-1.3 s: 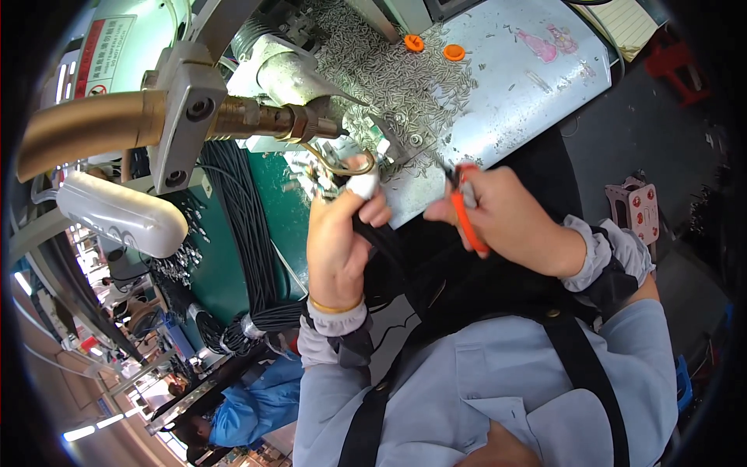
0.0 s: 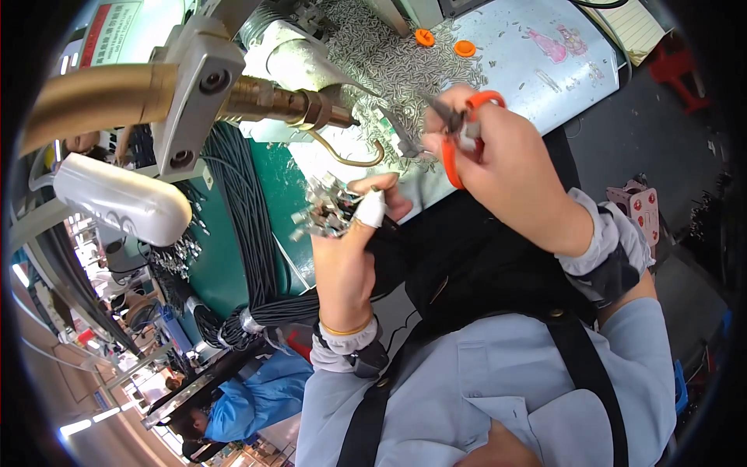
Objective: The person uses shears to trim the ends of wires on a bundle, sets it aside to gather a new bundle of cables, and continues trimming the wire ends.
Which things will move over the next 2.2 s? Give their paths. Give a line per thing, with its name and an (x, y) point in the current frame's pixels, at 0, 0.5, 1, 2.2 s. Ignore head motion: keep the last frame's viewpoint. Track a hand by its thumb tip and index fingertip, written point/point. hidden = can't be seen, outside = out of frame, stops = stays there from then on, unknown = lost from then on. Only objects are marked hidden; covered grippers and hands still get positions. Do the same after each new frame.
orange-handled shears: (459, 131) (458, 252) (472, 223) (462, 173)
bundle of black cables with metal connectors: (341, 214) (356, 237) (355, 240) (333, 171)
left hand: (382, 202)/(382, 181) (405, 238)/(397, 200) (402, 242)/(395, 205) (367, 160)/(368, 151)
right hand: (427, 146)/(437, 136) (433, 200)/(416, 184) (439, 205)/(430, 195) (435, 184)/(463, 183)

